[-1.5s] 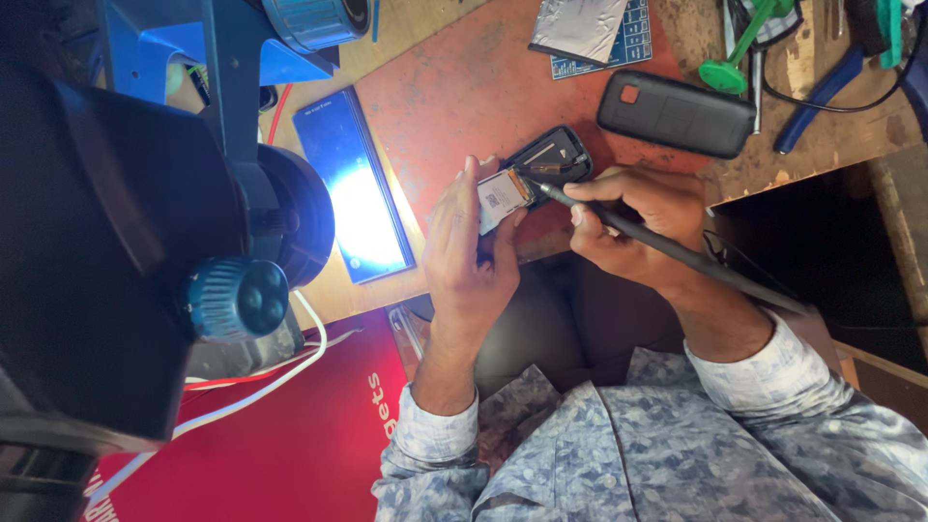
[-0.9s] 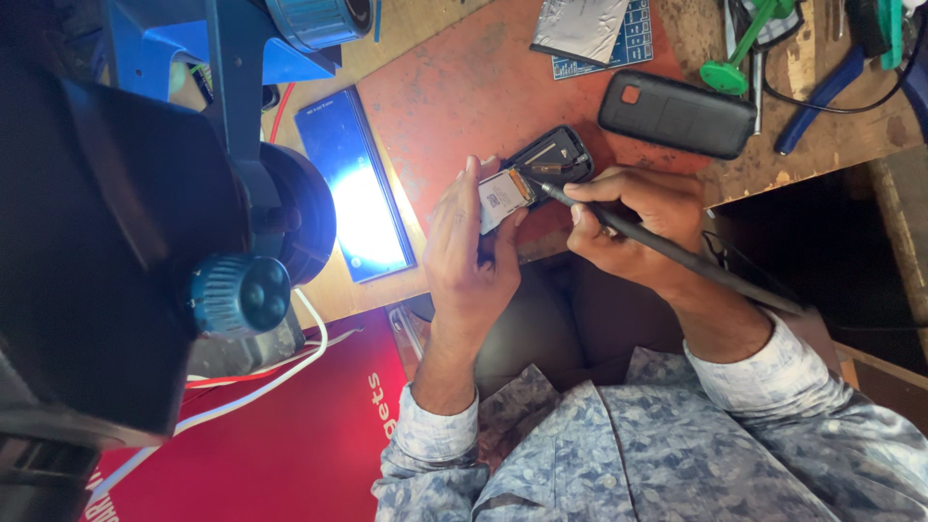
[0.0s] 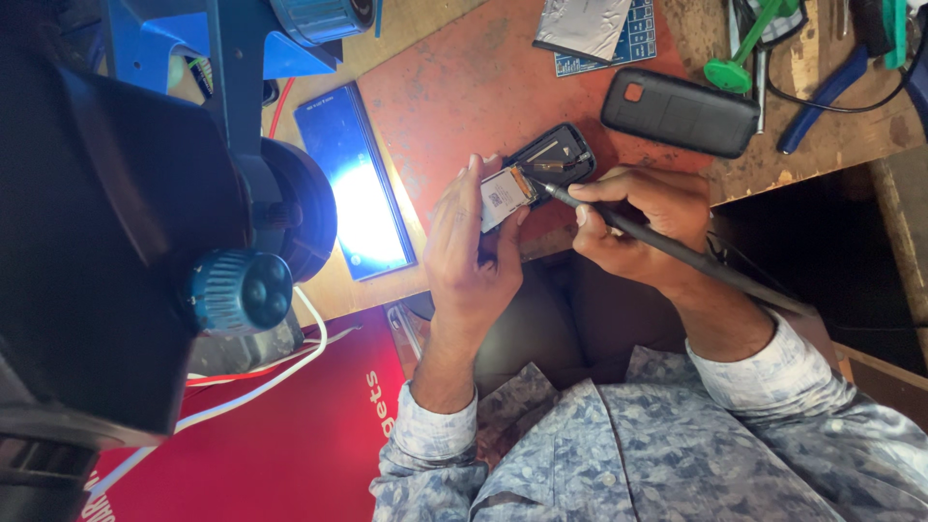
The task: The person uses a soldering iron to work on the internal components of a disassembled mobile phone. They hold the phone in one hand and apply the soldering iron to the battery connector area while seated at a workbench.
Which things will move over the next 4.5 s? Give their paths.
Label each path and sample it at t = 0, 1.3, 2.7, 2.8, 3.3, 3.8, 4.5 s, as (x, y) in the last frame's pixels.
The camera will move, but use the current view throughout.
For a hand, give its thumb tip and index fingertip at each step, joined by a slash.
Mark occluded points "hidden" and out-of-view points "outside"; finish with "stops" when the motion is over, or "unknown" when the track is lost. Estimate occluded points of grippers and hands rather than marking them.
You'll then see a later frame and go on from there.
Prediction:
right hand: (578, 207)/(579, 188) (579, 206)/(580, 191) (580, 211)/(583, 194) (581, 211)/(583, 193) (583, 212)/(586, 197) (584, 216)/(588, 199) (590, 218)/(592, 204)

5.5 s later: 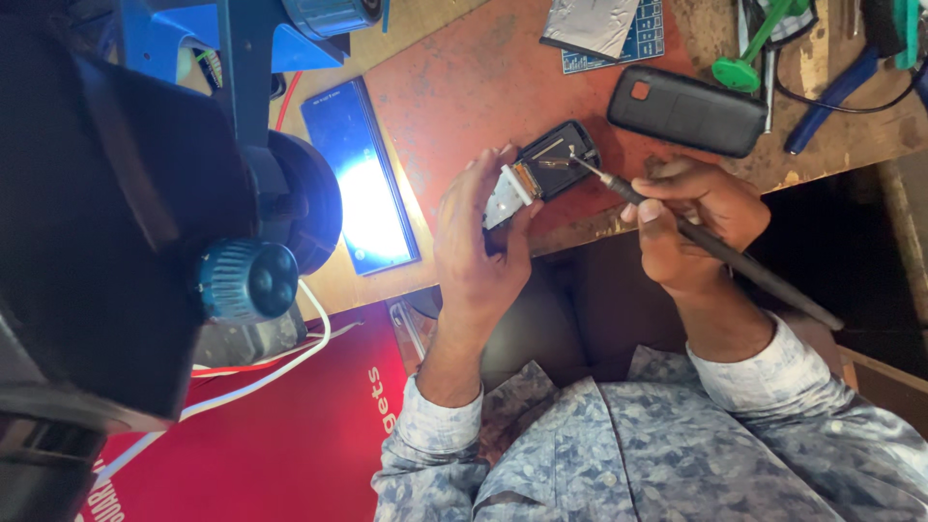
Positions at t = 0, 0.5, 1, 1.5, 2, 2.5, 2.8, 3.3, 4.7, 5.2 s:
black soldering iron: (699, 236) (710, 234) (710, 236) (716, 236) (637, 226) (635, 229) (630, 248) (679, 255) (663, 269) (664, 267)
opened black mobile phone: (542, 170) (543, 167) (543, 168) (544, 180) (541, 181) (539, 184) (540, 193) (539, 185) stops
small silver-backed phone display: (506, 196) (548, 162) (551, 162) (556, 171) (554, 172) (549, 176) (514, 214) (503, 208) stops
left hand: (532, 201)/(491, 150) (542, 200)/(534, 172) (552, 205)/(537, 174) (546, 223)/(527, 175) (546, 219)/(530, 174) (549, 220)/(513, 149) (540, 218)/(490, 148) (536, 230)/(489, 188) (529, 228)/(504, 200) (530, 228)/(506, 201)
right hand: (646, 192)/(650, 186) (672, 195)/(670, 183) (668, 192)/(669, 181) (681, 186)/(682, 173) (586, 177)/(585, 163) (581, 191)/(582, 175) (579, 246)/(566, 205) (609, 216)/(604, 197) (597, 232)/(599, 224) (599, 231)/(599, 224)

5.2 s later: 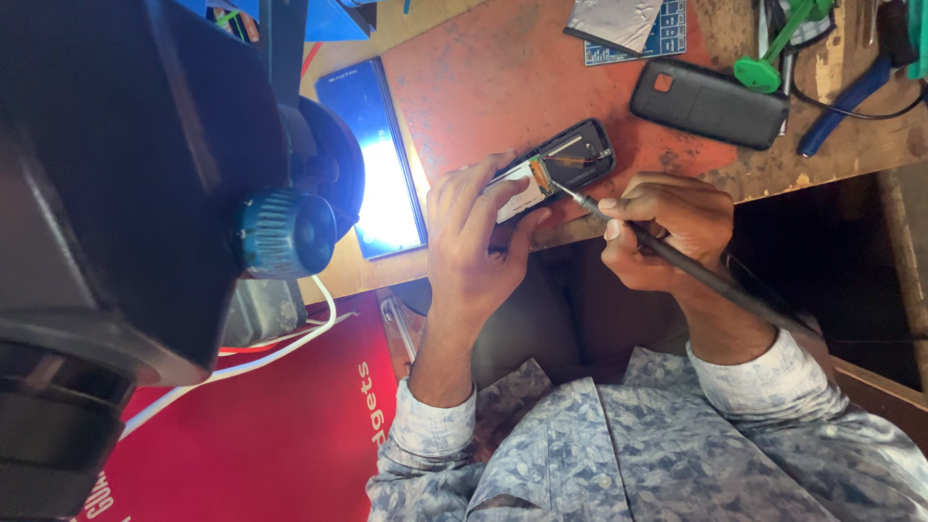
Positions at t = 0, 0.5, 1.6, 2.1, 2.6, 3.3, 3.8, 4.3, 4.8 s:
black soldering iron: (671, 254) (670, 253) (665, 246) (664, 247) (672, 242) (666, 239) (644, 276) (619, 278) (608, 287)
left hand: (539, 212)/(519, 182) (540, 211)/(521, 181) (541, 212)/(522, 174) (540, 211)/(521, 173) (542, 211)/(522, 171) (518, 203)/(495, 164) stops
right hand: (608, 218)/(610, 209) (610, 216)/(609, 207) (602, 206)/(608, 195) (600, 204)/(606, 193) (613, 197)/(614, 187) (611, 195)/(615, 183) (592, 230)/(599, 204) (583, 229)/(588, 206) (576, 234)/(582, 210)

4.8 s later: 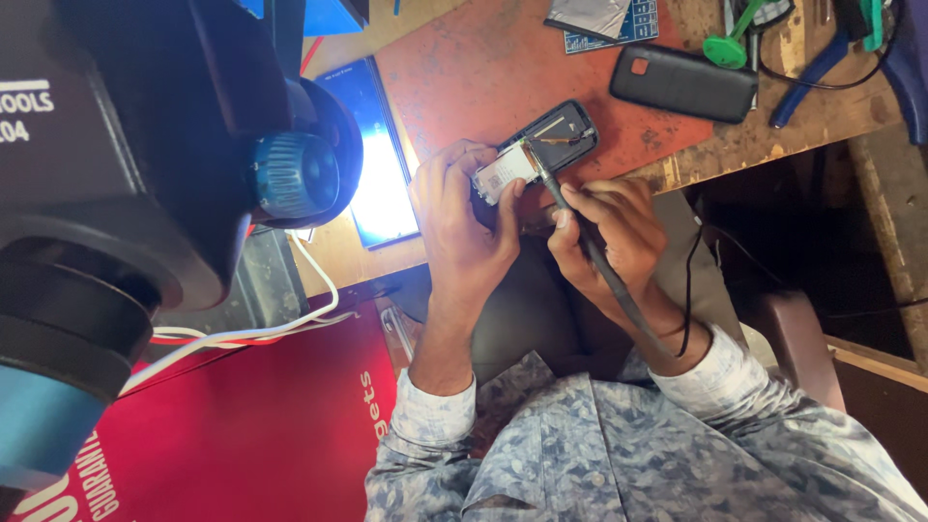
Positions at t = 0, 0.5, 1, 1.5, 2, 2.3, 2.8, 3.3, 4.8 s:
opened black mobile phone: (538, 151) (539, 150) (539, 151) (539, 152) (539, 152) (538, 149) (542, 145) (545, 145) (557, 139)
small silver-backed phone display: (505, 173) (504, 172) (505, 173) (504, 173) (505, 174) (509, 171) (512, 166) (513, 165) (533, 166)
left hand: (513, 184)/(486, 153) (516, 183)/(486, 153) (517, 184)/(487, 154) (517, 184)/(488, 156) (516, 183)/(489, 154) (517, 187)/(507, 134) (520, 183)/(517, 127) (526, 184)/(520, 127) (521, 145)/(523, 132)

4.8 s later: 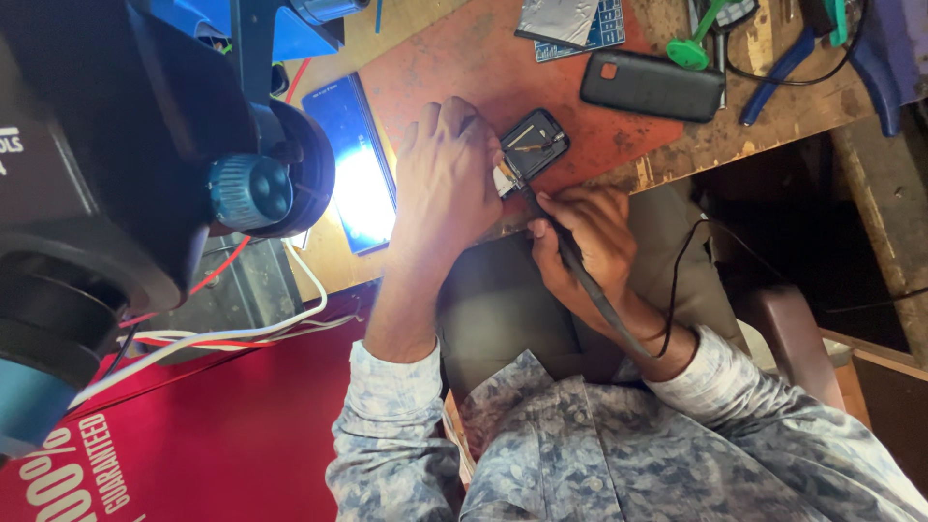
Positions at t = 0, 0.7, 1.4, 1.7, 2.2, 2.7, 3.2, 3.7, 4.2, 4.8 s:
black soldering iron: (571, 260) (569, 259) (571, 264) (573, 264) (671, 204) (744, 76) (724, 88) (628, 116) (606, 125) (602, 134)
opened black mobile phone: (522, 154) (522, 150) (523, 152) (524, 151) (507, 166) (504, 164) (502, 166) stops
small silver-backed phone display: (502, 180) (503, 175) (504, 176) (504, 176) (475, 190) (480, 191) (477, 189) (468, 193) (472, 194) (476, 191)
flux syringe with green plunger: (705, 25) (705, 25) (705, 25) (705, 25) (705, 25) (697, 23) (687, 92) (620, 154) (605, 161) (598, 170)
left hand: (489, 161)/(489, 149) (494, 160)/(482, 139) (489, 171)/(483, 151) (485, 162)/(480, 141) (495, 200)/(464, 161) (491, 201)/(460, 168) (493, 201)/(457, 171) (488, 202)/(448, 172) (484, 204)/(457, 165) (489, 205)/(459, 160)
right hand: (540, 221)/(542, 201) (537, 220)/(541, 200) (540, 221)/(543, 202) (541, 223)/(544, 204) (654, 152)/(654, 122) (712, 41)/outside (723, 143)/(689, 85) (773, 136)/(632, 153) (728, 142)/(611, 151) (715, 156)/(609, 161)

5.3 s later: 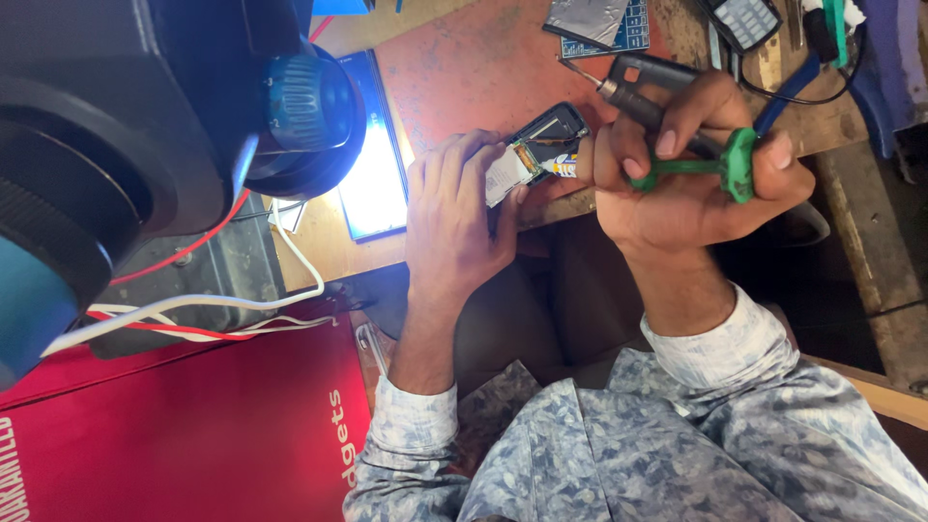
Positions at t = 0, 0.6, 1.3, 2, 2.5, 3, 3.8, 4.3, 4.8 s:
black soldering iron: (674, 130) outside (709, 208) (625, 237) (611, 247) (610, 252) stops
flux syringe with green plunger: (645, 168) (790, 27) (790, 50) stops
right hand: (804, 145)/(670, 158) (815, 27)/(791, 1) (681, 174)/(671, 142) (588, 201)/(589, 190) (576, 212)/(579, 197) (573, 213)/(577, 199) stops

